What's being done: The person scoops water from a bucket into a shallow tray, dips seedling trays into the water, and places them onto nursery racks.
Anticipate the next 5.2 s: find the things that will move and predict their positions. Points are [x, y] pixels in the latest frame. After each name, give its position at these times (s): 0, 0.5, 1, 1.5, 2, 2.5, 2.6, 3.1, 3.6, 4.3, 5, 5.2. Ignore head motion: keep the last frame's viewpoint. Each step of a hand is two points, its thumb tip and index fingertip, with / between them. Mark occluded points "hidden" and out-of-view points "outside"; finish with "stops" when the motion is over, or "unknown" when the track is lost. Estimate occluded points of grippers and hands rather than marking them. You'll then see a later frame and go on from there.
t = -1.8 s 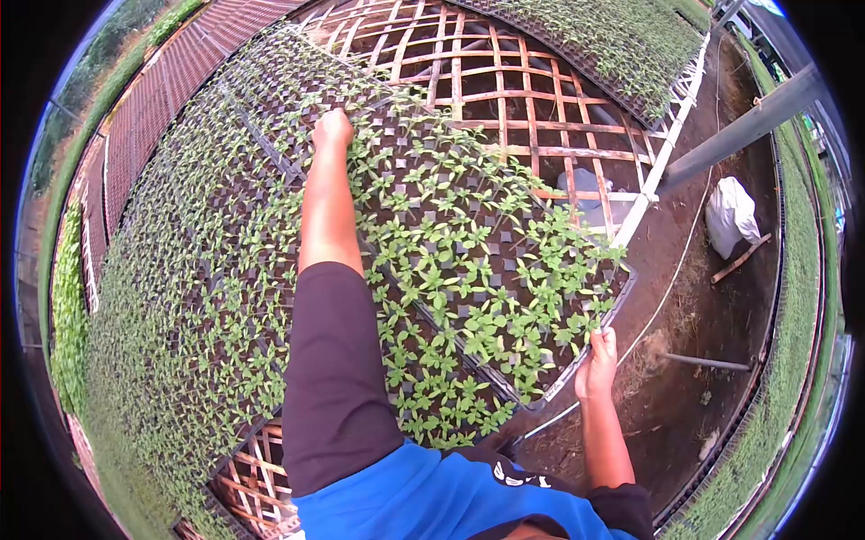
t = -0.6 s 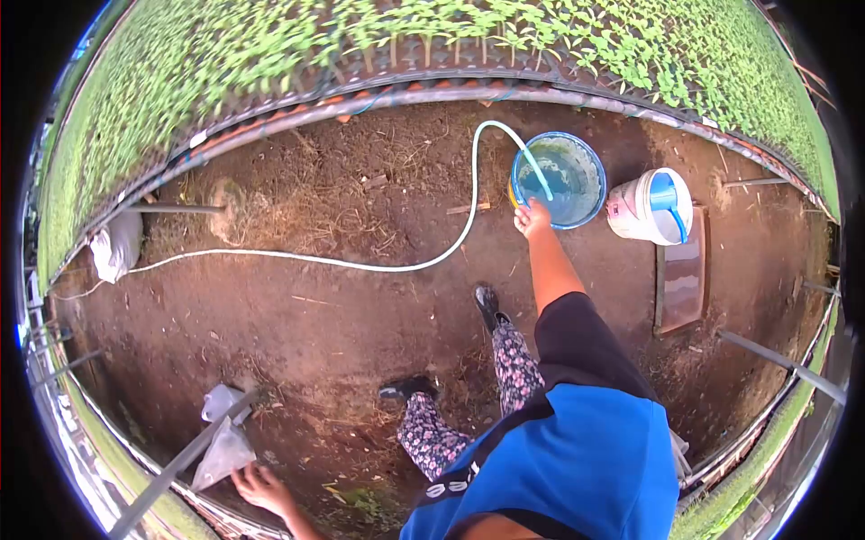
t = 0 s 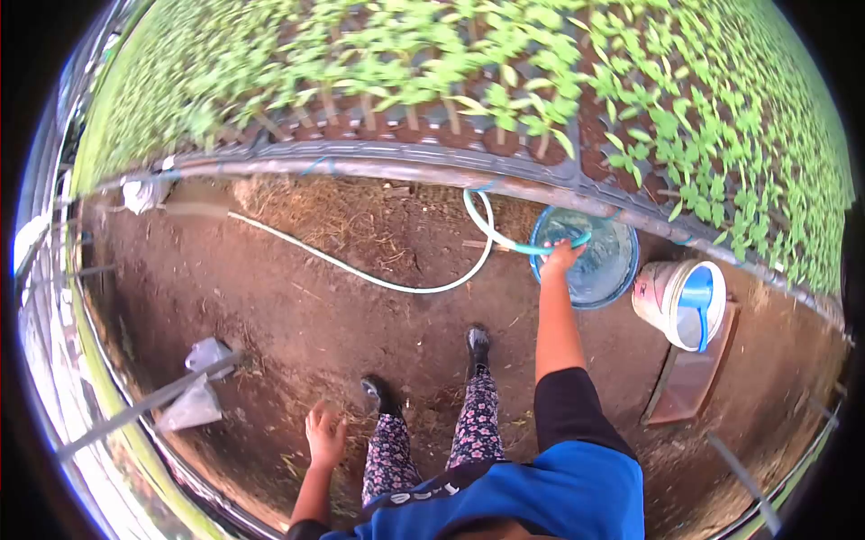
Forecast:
light green garden hose: [419, 290] [225, 342] [188, 301] [186, 279] [184, 273] [184, 269] [180, 264] [157, 253] [147, 233] [123, 234] [107, 229] [96, 234]
left hand: [344, 424]/[336, 414] [262, 211]/[274, 210] [183, 213]/[197, 213] [202, 241]/[209, 241] [190, 195]/[196, 193] [172, 299]/[177, 301] [164, 345]/[169, 348] [167, 402]/[173, 404] [148, 376]/[154, 378] [107, 315]/[111, 316] [111, 311]/[112, 313] [104, 298]/[106, 300]
right hand: [568, 239]/[581, 243] [272, 327]/[263, 296] [194, 249]/[200, 225] [217, 191]/[218, 194] [192, 197]/[206, 204] [198, 177]/[210, 159] [198, 171]/[213, 161] [170, 200]/[179, 189] [156, 188]/[162, 179] [116, 205]/[119, 198] [107, 220]/[109, 214] [98, 227]/[98, 222]

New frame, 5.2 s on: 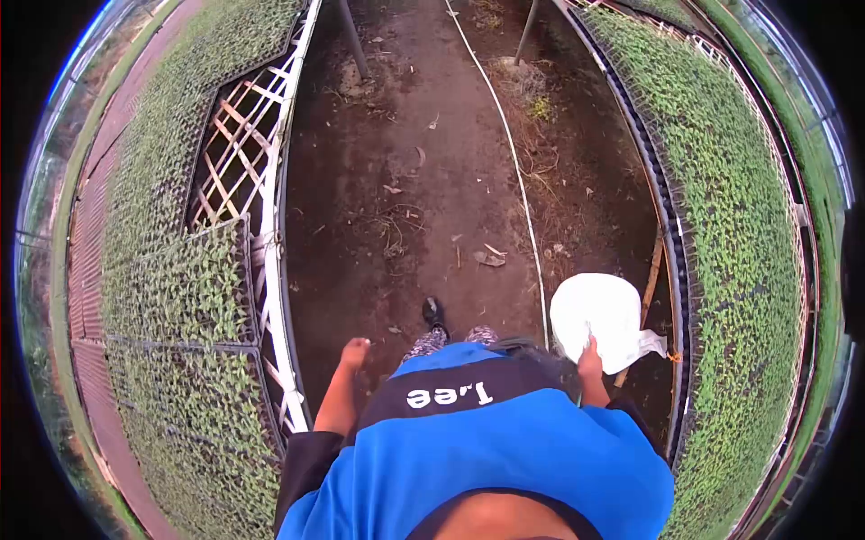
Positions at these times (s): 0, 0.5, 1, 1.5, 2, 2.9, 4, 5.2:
light green garden hose: [524, 202] [479, 50] outside outside outside outside outside outside
left hand: [366, 339]/[368, 348] [362, 105]/[361, 112] [345, 54]/[344, 55] outside outside outside outside outside
right hand: [586, 350]/[593, 337] [558, 97]/[568, 92] [539, 39]/[550, 37] [521, 30]/[524, 31] outside outside outside outside

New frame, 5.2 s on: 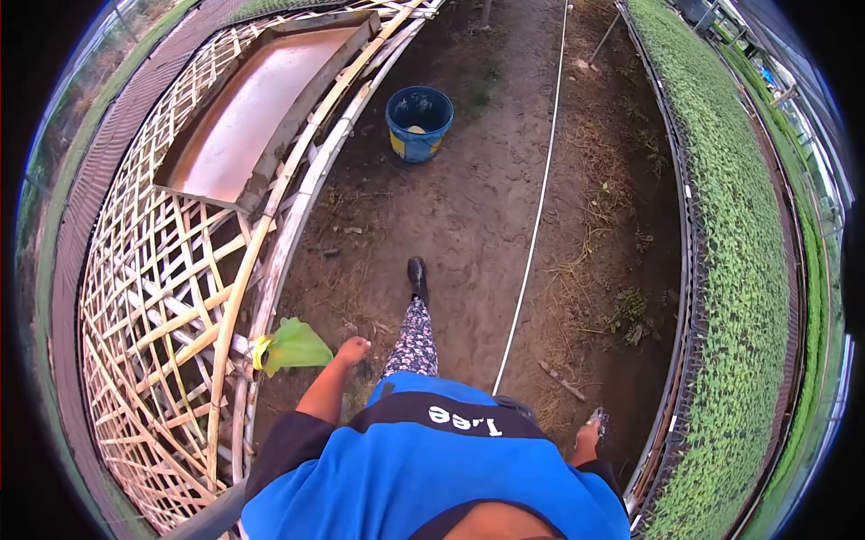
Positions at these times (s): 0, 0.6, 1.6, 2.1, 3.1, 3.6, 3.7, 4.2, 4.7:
light green garden hose: [539, 216] [458, 161] [432, 123] [428, 125] [416, 302] stops
left hand: [369, 343]/[366, 345] [445, 123]/[448, 134] [429, 104]/[433, 112] [419, 96]/[414, 105] [426, 149]/[424, 161] [414, 202]/[412, 214] [413, 230]/[410, 241] [497, 403]/[501, 404] [555, 385]/[556, 386]
right hand: [588, 423]/[595, 419] [450, 106]/[451, 106] [436, 106]/[433, 118] [423, 105]/[422, 112] [424, 118]/[430, 120] [459, 124]/[463, 126] [457, 121]/[461, 122] [478, 138]/[479, 136] [366, 186]/[369, 186]

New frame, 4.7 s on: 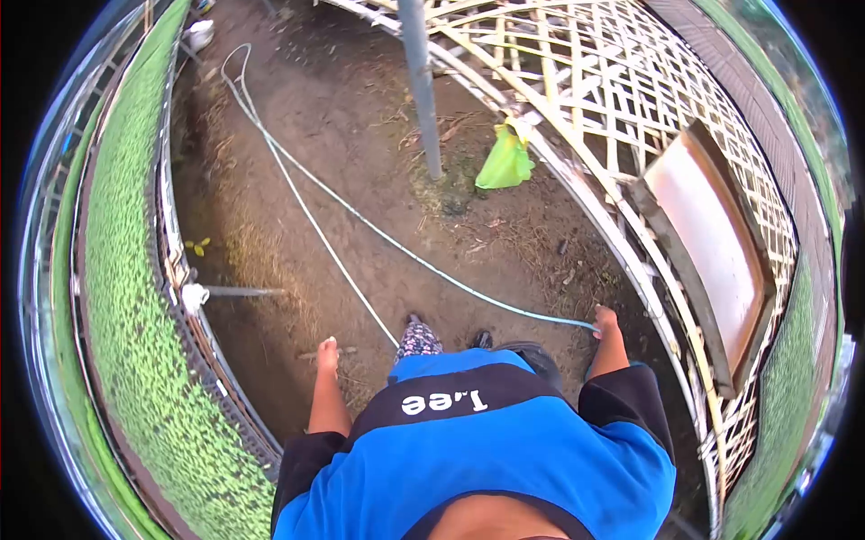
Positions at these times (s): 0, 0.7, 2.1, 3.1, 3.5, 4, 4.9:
left hand: [333, 338]/[332, 339] [289, 288]/[293, 298] [215, 49]/[224, 52] [201, 44]/[202, 47] [206, 30]/[206, 33] [209, 31]/[208, 34] [205, 16]/[204, 18]
right hand: [597, 305]/[596, 309] [354, 146]/[361, 143] outside/[263, 3] outside outside outside outside

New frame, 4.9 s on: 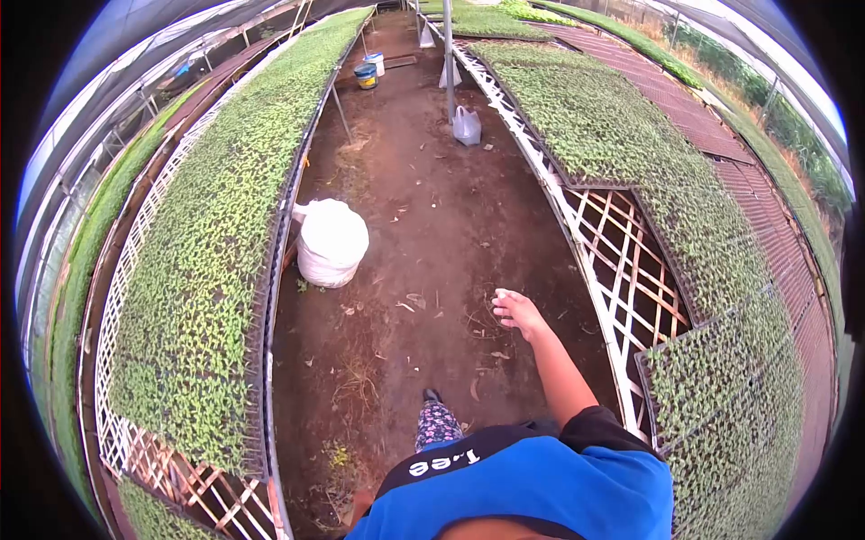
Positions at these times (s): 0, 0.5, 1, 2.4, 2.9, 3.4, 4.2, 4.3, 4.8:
black seedling tray: hidden [517, 57] [517, 57] [517, 57] [517, 57] [509, 62] [523, 72] [527, 69] [535, 43]
left hand: [379, 475]/[375, 481] [342, 291]/[343, 297] [353, 217]/[349, 223] [370, 100]/[369, 102] [373, 53]/[373, 55] [396, 56]/[396, 61] [414, 38]/[412, 44] [414, 40]/[412, 44] [403, 42]/[400, 47]
right hand: [502, 295]/[499, 293] [475, 167]/[475, 171] [430, 94]/[431, 99] [425, 34]/[425, 36] [453, 32]/[455, 35] [461, 38]/[461, 43] [482, 42]/[483, 45] [487, 35]/[488, 39] outside/[499, 1]

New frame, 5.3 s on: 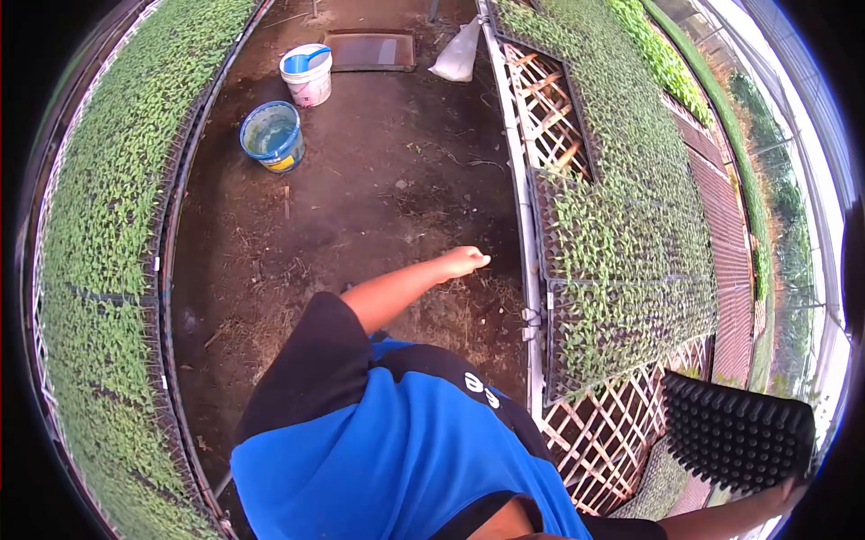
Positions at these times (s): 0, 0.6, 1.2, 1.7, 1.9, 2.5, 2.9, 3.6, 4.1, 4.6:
black seedling tray: [737, 432] [404, 15] [389, 26] [399, 3] [393, 1] [373, 19] [368, 43] [365, 50] stops
left hand: [488, 260]/[480, 264] [256, 61]/[278, 45] [295, 59]/[312, 58] [349, 18]/[346, 27] [354, 9]/[343, 15] [345, 13]/[341, 13] [334, 37]/[332, 36] [342, 36]/[339, 36] [339, 38]/[337, 43] [321, 22]/[319, 27]

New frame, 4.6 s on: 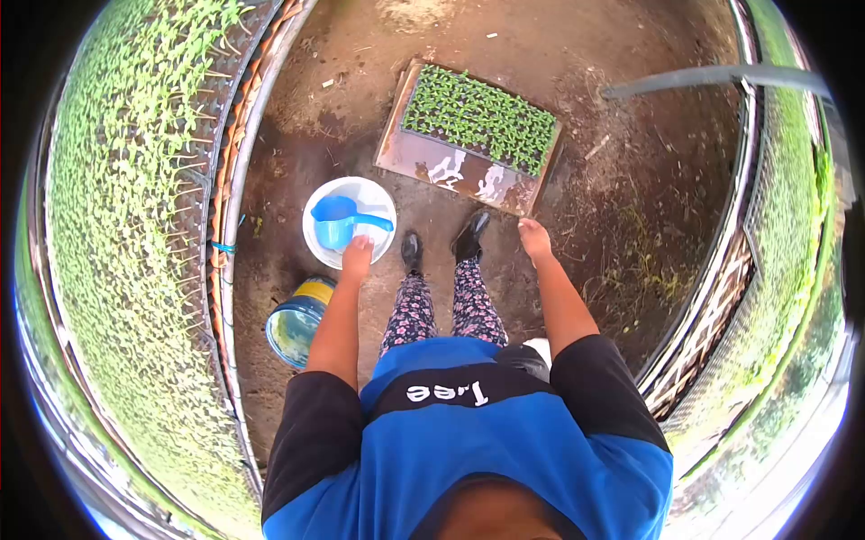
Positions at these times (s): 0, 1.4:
left hand: [369, 242]/[367, 240] [399, 228]/[393, 223]
right hand: [518, 223]/[519, 221] [546, 254]/[545, 250]

